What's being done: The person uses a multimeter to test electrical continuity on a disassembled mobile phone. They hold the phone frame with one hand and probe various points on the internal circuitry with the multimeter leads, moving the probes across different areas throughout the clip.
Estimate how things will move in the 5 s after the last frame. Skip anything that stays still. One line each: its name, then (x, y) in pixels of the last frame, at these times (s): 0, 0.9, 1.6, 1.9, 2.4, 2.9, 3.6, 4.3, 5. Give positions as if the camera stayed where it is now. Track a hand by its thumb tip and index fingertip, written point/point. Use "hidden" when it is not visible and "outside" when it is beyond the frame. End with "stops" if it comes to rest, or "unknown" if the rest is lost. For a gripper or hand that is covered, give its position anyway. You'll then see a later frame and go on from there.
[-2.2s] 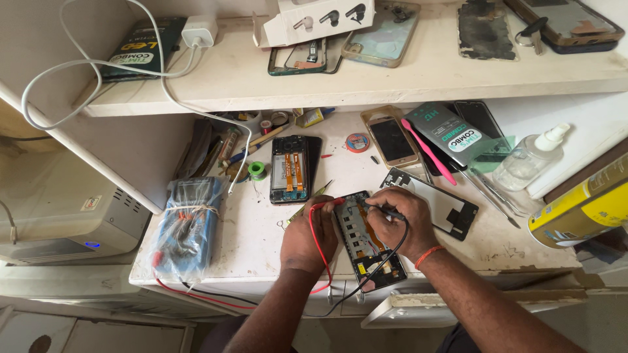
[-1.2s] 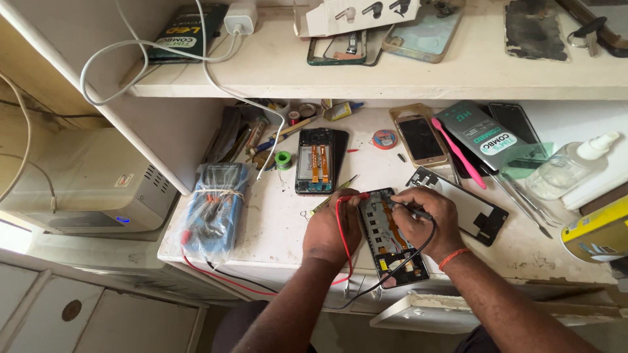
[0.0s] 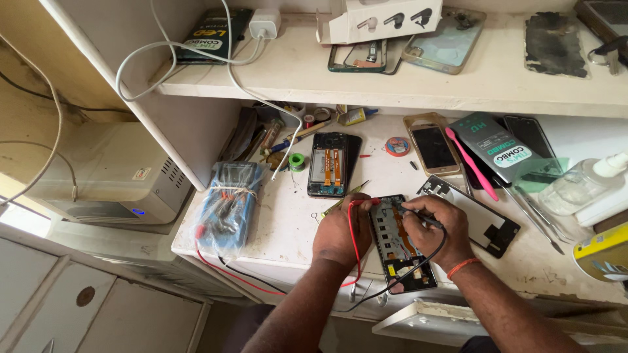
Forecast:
disassembled phone frame with yellow sticker: (400, 244) (401, 244) (401, 245) (402, 245) (400, 244) (400, 245) (398, 244) (382, 232) (385, 217)
red multimeter probe: (370, 201) (369, 202) (369, 201) (370, 201) (371, 202) (368, 204) (365, 206) (338, 193) (345, 200)
black multimeter probe: (426, 218) (426, 217) (426, 217) (427, 218) (427, 219) (439, 213) (422, 214) (397, 243) (438, 229)
left hand: (367, 203)/(365, 202) (366, 203)/(366, 202) (368, 203)/(368, 202) (369, 203)/(369, 203) (370, 205)/(367, 203) (366, 202)/(365, 204) (370, 204)/(363, 205) (339, 193)/(338, 192) (345, 199)/(346, 200)
right hand: (409, 215)/(406, 207) (409, 215)/(406, 206) (409, 216)/(405, 206) (410, 215)/(405, 207) (410, 215)/(406, 206) (425, 200)/(418, 194) (409, 206)/(410, 195) (405, 265)/(382, 231) (445, 237)/(428, 224)

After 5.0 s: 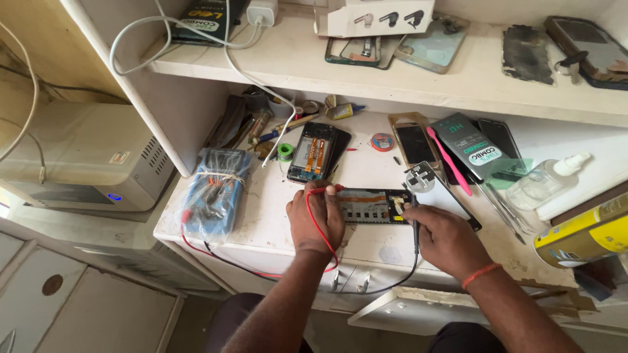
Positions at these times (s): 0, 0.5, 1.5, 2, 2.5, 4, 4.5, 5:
disassembled phone frame with yellow sticker: (368, 206) (371, 204) (374, 232) stops
red multimeter probe: (332, 188) (339, 195) (358, 210) stops
black multimeter probe: (415, 218) (409, 218) (397, 225) (400, 225) (401, 224) (406, 232) stops
left hand: (332, 187)/(331, 189) (345, 196)/(338, 196) (363, 213)/(358, 210) stops
right hand: (421, 225)/(406, 213) (399, 216)/(406, 202) (391, 224)/(387, 204) (391, 219)/(389, 201) (392, 220)/(388, 200) (395, 229)/(391, 217) stops

